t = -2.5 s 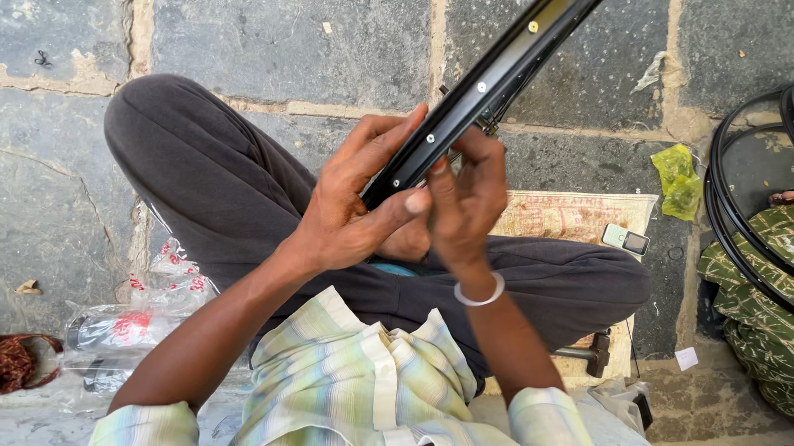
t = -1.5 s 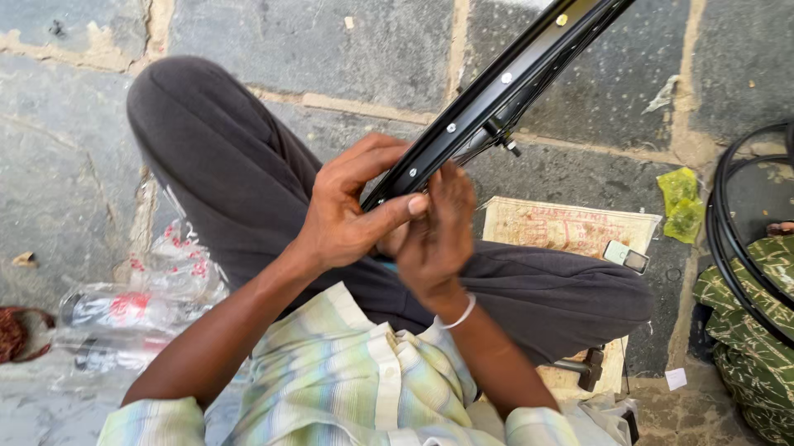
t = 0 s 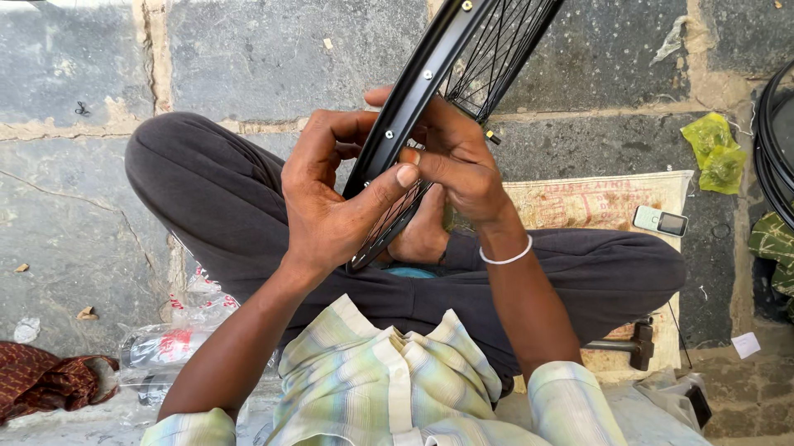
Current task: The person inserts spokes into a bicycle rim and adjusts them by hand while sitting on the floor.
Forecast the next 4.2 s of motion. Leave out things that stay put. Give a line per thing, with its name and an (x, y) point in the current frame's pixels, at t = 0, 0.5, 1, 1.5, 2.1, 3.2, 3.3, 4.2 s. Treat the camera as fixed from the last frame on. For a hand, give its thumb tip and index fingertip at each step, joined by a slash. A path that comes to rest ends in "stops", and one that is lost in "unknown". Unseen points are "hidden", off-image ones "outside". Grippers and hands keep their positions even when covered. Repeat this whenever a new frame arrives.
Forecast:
black spoked bicycle wheel: (449, 93) (438, 98) (435, 102) (435, 101) (449, 106) (435, 100) (428, 101) (421, 101)
small round metal spoke wrench: (413, 146) hidden hidden hidden hidden (423, 160) (424, 159) (432, 149)
left hand: (412, 168)/(384, 127) (413, 181)/(390, 106) (397, 210)/(362, 147) (400, 212)/(391, 154) (412, 215)/(398, 153) (399, 192)/(369, 127) (400, 196)/(373, 141) (391, 220)/(357, 146)
right hand: (412, 161)/(388, 106) (393, 167)/(416, 132) (408, 193)/(403, 149) (396, 188)/(416, 158) (396, 193)/(416, 165) (404, 165)/(407, 135) (412, 187)/(394, 123) (426, 167)/(435, 146)

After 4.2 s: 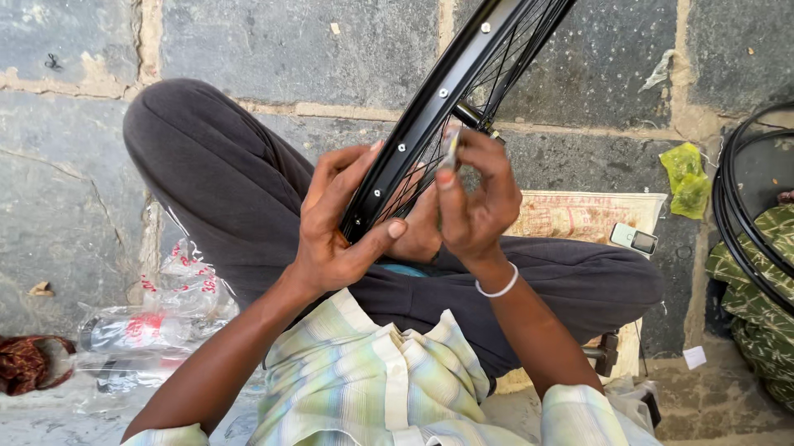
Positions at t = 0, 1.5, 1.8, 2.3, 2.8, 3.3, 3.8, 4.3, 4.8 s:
black spoked bicycle wheel: (453, 99) (463, 90) (466, 86) (481, 96) (495, 94) (486, 97) stops
small round metal spoke wrench: (450, 149) (437, 133) hidden hidden hidden hidden hidden hidden hidden
left hand: (407, 219)/(380, 139) (432, 166)/(396, 90) (433, 173)/(407, 125) (438, 175)/(411, 130) (452, 174)/(443, 118) (446, 179)/(430, 103) (448, 169)/(424, 101) (453, 184)/(433, 130) (452, 184)/(419, 114)
right hand: (442, 166)/(453, 146) (419, 146)/(428, 101) (418, 150)/(411, 96) (422, 151)/(433, 111) (441, 151)/(464, 130) (416, 159)/(449, 128) (439, 161)/(469, 127) (426, 145)/(450, 120) (452, 150)/(448, 116)

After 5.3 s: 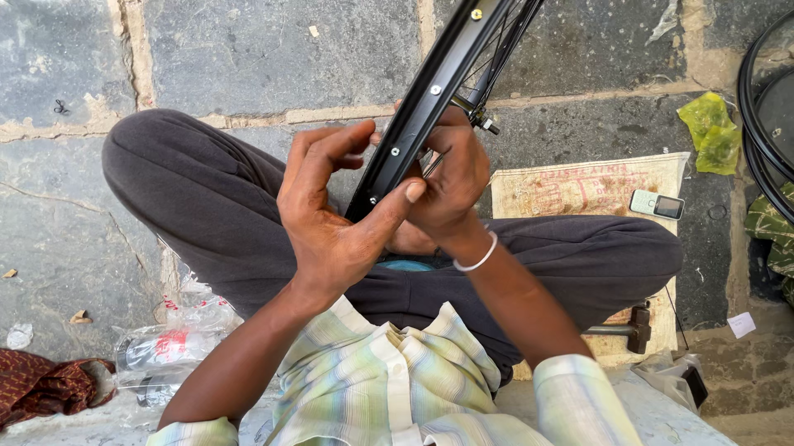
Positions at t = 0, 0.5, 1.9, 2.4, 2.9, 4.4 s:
black spoked bicycle wheel: (447, 89) (418, 98) (416, 97) (420, 93) (433, 102) (420, 103)
left hand: (413, 183)/(365, 120) (389, 196)/(363, 117) (385, 212)/(340, 164) (384, 216)/(342, 163) (395, 227)/(354, 180) (397, 211)/(356, 167)
right hand: (379, 148)/(412, 131) (423, 167)/(448, 134) (379, 206)/(359, 164) (386, 197)/(375, 152) (369, 203)/(373, 163) (377, 178)/(373, 149)

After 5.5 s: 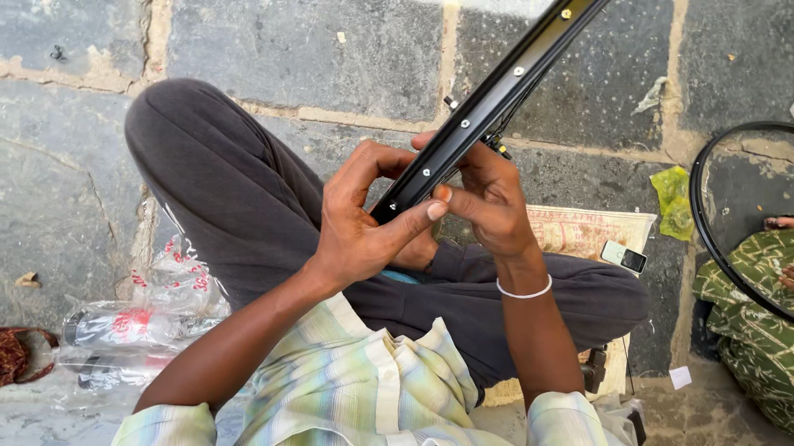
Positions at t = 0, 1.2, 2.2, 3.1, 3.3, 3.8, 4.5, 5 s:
black spoked bicycle wheel: (486, 105) (488, 101) (477, 109) (484, 105) (491, 110) (506, 102) (496, 91) (480, 104)
left hand: (439, 209)/(419, 165) (440, 209)/(417, 136) (437, 209)/(431, 162) (450, 204)/(440, 137) (460, 198)/(446, 128) (465, 200)/(440, 119) (461, 181)/(434, 108) (452, 182)/(428, 116)
right hand: (436, 199)/(428, 151) (440, 179)/(466, 163) (431, 193)/(446, 164) (509, 167)/(518, 153) (458, 173)/(465, 130) (450, 148)/(481, 141) (433, 161)/(462, 141) (425, 131)/(448, 105)

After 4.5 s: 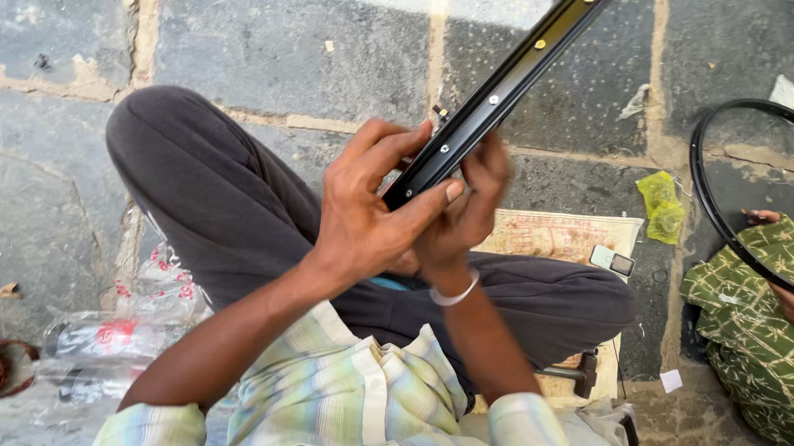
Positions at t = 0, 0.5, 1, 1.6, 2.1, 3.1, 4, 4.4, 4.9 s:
black spoked bicycle wheel: (493, 99) (477, 112) (489, 117) (487, 116) (481, 115) (495, 120) (485, 115) (486, 118) (487, 124)
left hand: (457, 185)/(433, 114) (449, 186)/(426, 122) (433, 221)/(432, 143) (449, 209)/(443, 151) (452, 204)/(445, 145) (453, 212)/(426, 146) (456, 191)/(433, 147) (457, 199)/(429, 156) (452, 205)/(426, 168)
right hand: (431, 166)/(459, 147) (423, 137)/(446, 112) (509, 161)/(512, 143) (442, 179)/(456, 137) (453, 186)/(472, 127) (446, 163)/(481, 157) (450, 181)/(436, 138) (446, 174)/(419, 147) (459, 186)/(428, 154)

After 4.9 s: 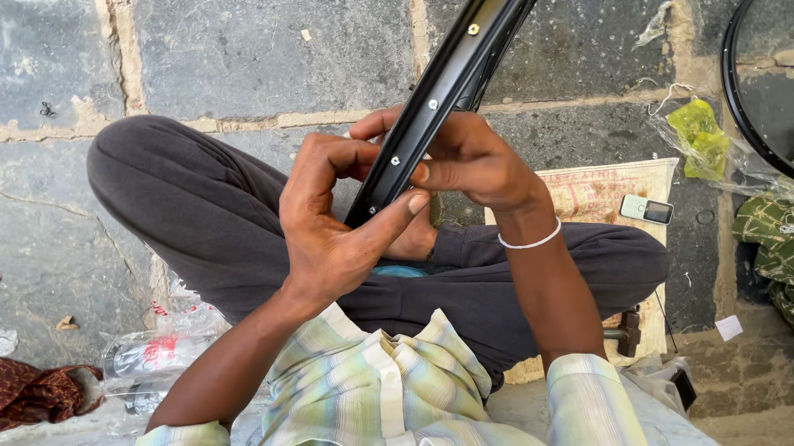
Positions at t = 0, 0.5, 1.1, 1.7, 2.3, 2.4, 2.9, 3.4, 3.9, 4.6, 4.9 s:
black spoked bicycle wheel: (444, 99) (450, 96) (453, 102) (436, 92) (493, 89) (509, 89) (461, 84) (456, 86) (463, 86) (457, 93) (463, 87)
left hand: (420, 197)/(385, 161) (380, 208)/(355, 149) (410, 212)/(378, 141) (411, 200)/(394, 127) (421, 238)/(375, 148) (420, 230)/(395, 144) (416, 197)/(399, 131) (413, 194)/(375, 121) (428, 189)/(418, 123) (422, 190)/(417, 129) (428, 170)/(397, 95)
right hand: (423, 175)/(389, 143) (401, 154)/(407, 128) (435, 193)/(434, 133) (394, 192)/(427, 152) (446, 163)/(470, 138) (479, 149)/(512, 132) (468, 109)/(457, 81) (422, 168)/(420, 112) (397, 164)/(420, 142) (403, 169)/(422, 150) (405, 175)/(433, 137)

